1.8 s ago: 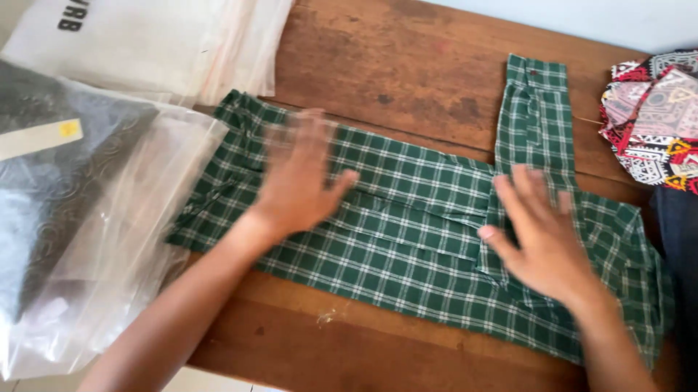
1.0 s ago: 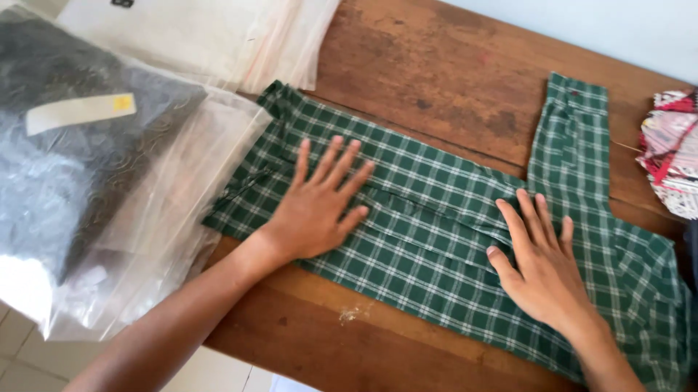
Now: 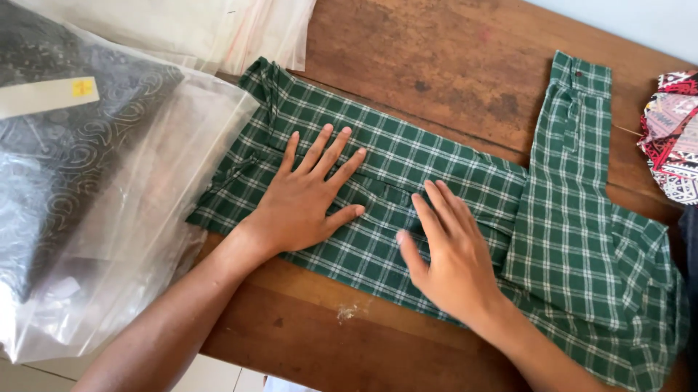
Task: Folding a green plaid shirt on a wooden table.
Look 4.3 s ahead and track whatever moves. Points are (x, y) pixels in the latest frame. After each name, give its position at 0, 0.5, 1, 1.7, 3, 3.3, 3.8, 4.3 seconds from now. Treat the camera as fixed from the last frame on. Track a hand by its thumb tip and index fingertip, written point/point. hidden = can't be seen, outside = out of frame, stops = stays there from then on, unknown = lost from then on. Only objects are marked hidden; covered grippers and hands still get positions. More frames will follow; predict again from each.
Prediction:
green plaid shirt: (436, 223) (434, 221) (435, 221) (433, 223) (436, 220) (436, 221) (417, 221) (428, 227)
left hand: (364, 209)/(366, 149) (366, 208)/(367, 148) (365, 208)/(367, 148) (378, 220)/(384, 159) (328, 155)/(294, 102) (381, 208)/(373, 140) (539, 305)/(560, 231) (555, 304)/(545, 220)
right hand: (401, 234)/(412, 197) (418, 195)/(412, 201) (420, 218)/(419, 221) (409, 227)/(420, 179) (426, 238)/(442, 178) (519, 207)/(549, 166) (550, 213)/(569, 173) (545, 213)/(560, 173)

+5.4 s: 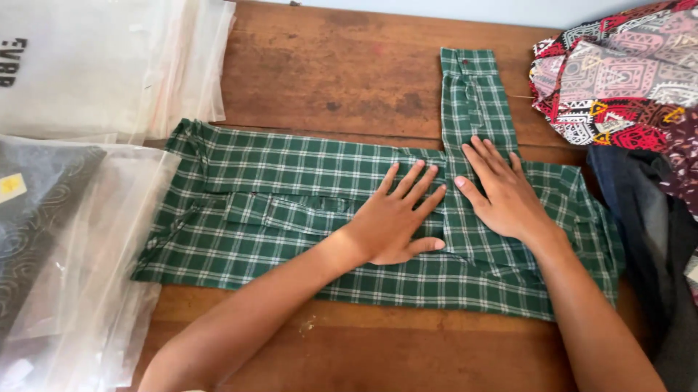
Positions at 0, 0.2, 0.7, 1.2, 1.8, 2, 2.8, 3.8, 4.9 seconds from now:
green plaid shirt: (384, 223) (383, 222) (383, 222) (369, 224) (383, 226) (390, 225) (372, 222) (376, 222) (380, 217)
left hand: (443, 243)/(442, 187) (395, 215)/(387, 161) (317, 170)/(283, 125) (453, 248)/(458, 182) (381, 198)/(363, 141) (290, 171)/(254, 126) (459, 260)/(473, 207) (481, 275)/(503, 233) (486, 280)/(513, 246)
right hand: (459, 183)/(464, 147) (460, 184)/(465, 148) (458, 179)/(466, 147) (494, 177)/(505, 142) (451, 193)/(453, 150) (454, 190)/(454, 149) (477, 126)/(488, 120) (442, 146)/(445, 107) (507, 31)/(527, 8)

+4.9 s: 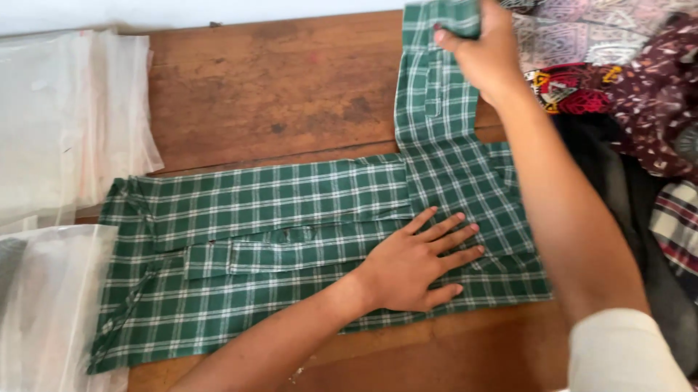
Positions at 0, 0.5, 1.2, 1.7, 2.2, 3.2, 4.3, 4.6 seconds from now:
green plaid shirt: (347, 245) (340, 250) (345, 250) (339, 246) (344, 246) (352, 242) (331, 249) (340, 247)
left hand: (463, 291)/(482, 249) (460, 276)/(466, 236) (441, 234)/(444, 197) (451, 273)/(462, 216) (456, 283)/(437, 201) (397, 232)/(387, 180) (285, 220)/(253, 171) (206, 220)/(164, 184)
right hand: (436, 35)/(450, 10) (595, 114)/(609, 104) (516, 346)/(500, 317) (474, 290)/(475, 224) (437, 209)/(439, 165) (426, 229)/(428, 177) (430, 219)/(427, 177) (431, 218)/(428, 176)

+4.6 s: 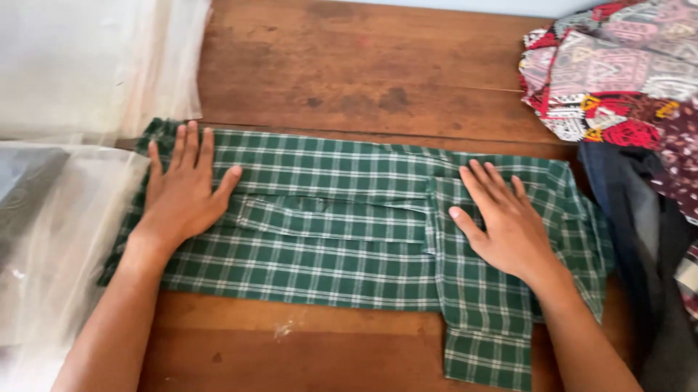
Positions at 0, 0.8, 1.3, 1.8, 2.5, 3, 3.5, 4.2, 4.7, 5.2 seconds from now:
left hand: (240, 173)/(208, 134) (246, 169)/(213, 126) (240, 169)/(189, 135) (304, 222)/(297, 164) (423, 234)/(416, 171) (325, 200)/(299, 143) (264, 198)/(239, 149) (226, 176)/(189, 138) (325, 235)/(330, 182) (431, 265)/(436, 196)
right hand: (455, 213)/(462, 170) (460, 213)/(468, 168) (497, 201)/(511, 162) (456, 228)/(452, 182) (442, 234)/(441, 183) (448, 232)/(452, 181) (446, 240)/(449, 195) (429, 250)/(436, 186) (447, 249)/(455, 183) (416, 276)/(434, 189)

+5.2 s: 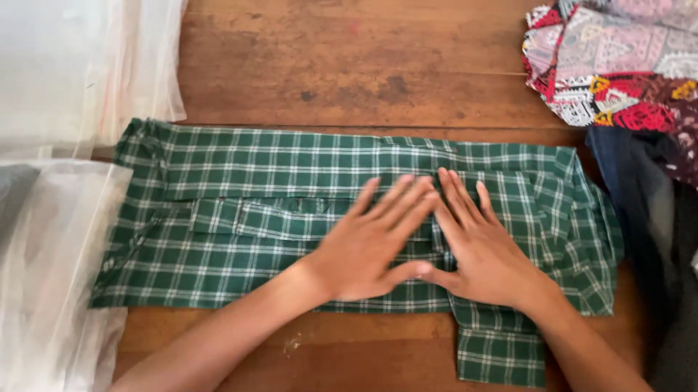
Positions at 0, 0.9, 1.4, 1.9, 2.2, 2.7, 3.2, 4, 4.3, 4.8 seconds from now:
green plaid shirt: (358, 223) (348, 220) (348, 215) (349, 218) (351, 217) (352, 211) (351, 210) (359, 208) (359, 209) (355, 212)
left hand: (429, 263)/(432, 189) (445, 253)/(462, 200) (456, 330)/(492, 282) (453, 385)/(495, 351) (474, 279)/(495, 208) (248, 137)/(197, 92) (187, 122)/(115, 90) (127, 101)/(104, 81) (248, 141)/(233, 96) (333, 212)/(335, 155)
right hand: (412, 271)/(430, 181) (496, 199)/(530, 147) (502, 195)/(522, 144) (502, 195)/(521, 144) (493, 192)/(507, 150) (489, 190)/(513, 145) (491, 192)/(516, 153) (496, 192)/(515, 152) (480, 206)/(495, 160) (452, 227)/(456, 168)

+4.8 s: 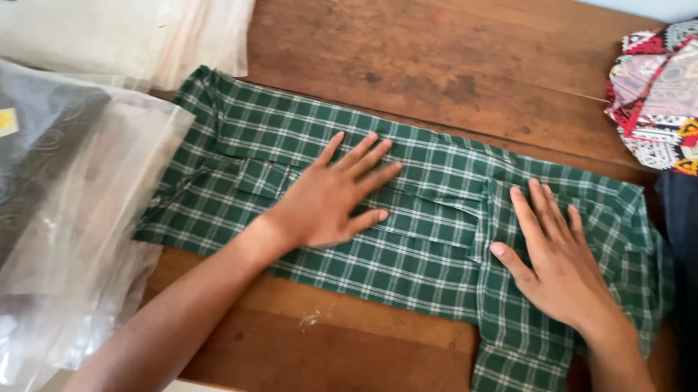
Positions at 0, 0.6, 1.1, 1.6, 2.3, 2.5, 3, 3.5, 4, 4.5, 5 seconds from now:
green plaid shirt: (404, 212) (395, 208) (383, 208) (396, 214) (399, 211) (399, 213) (391, 215) (392, 212) stops
left hand: (385, 207)/(398, 152) (423, 269)/(448, 213) (489, 265)/(520, 201) (492, 250)/(512, 181) (486, 263)/(522, 200) (484, 266)/(523, 207) (487, 268)/(526, 210) (497, 310)/(536, 254) (490, 338)/(532, 319) (487, 321)/(514, 311) (512, 319)/(497, 316)
right hand: (498, 247)/(515, 188) (508, 238)/(540, 187) (505, 241)/(533, 187) (551, 227)/(584, 187) (500, 240)/(516, 187) (524, 234)/(546, 181) (559, 225)/(595, 185) (539, 233)/(561, 184) (542, 226)/(554, 190) (544, 262)/(546, 197) (507, 371)/(513, 222)

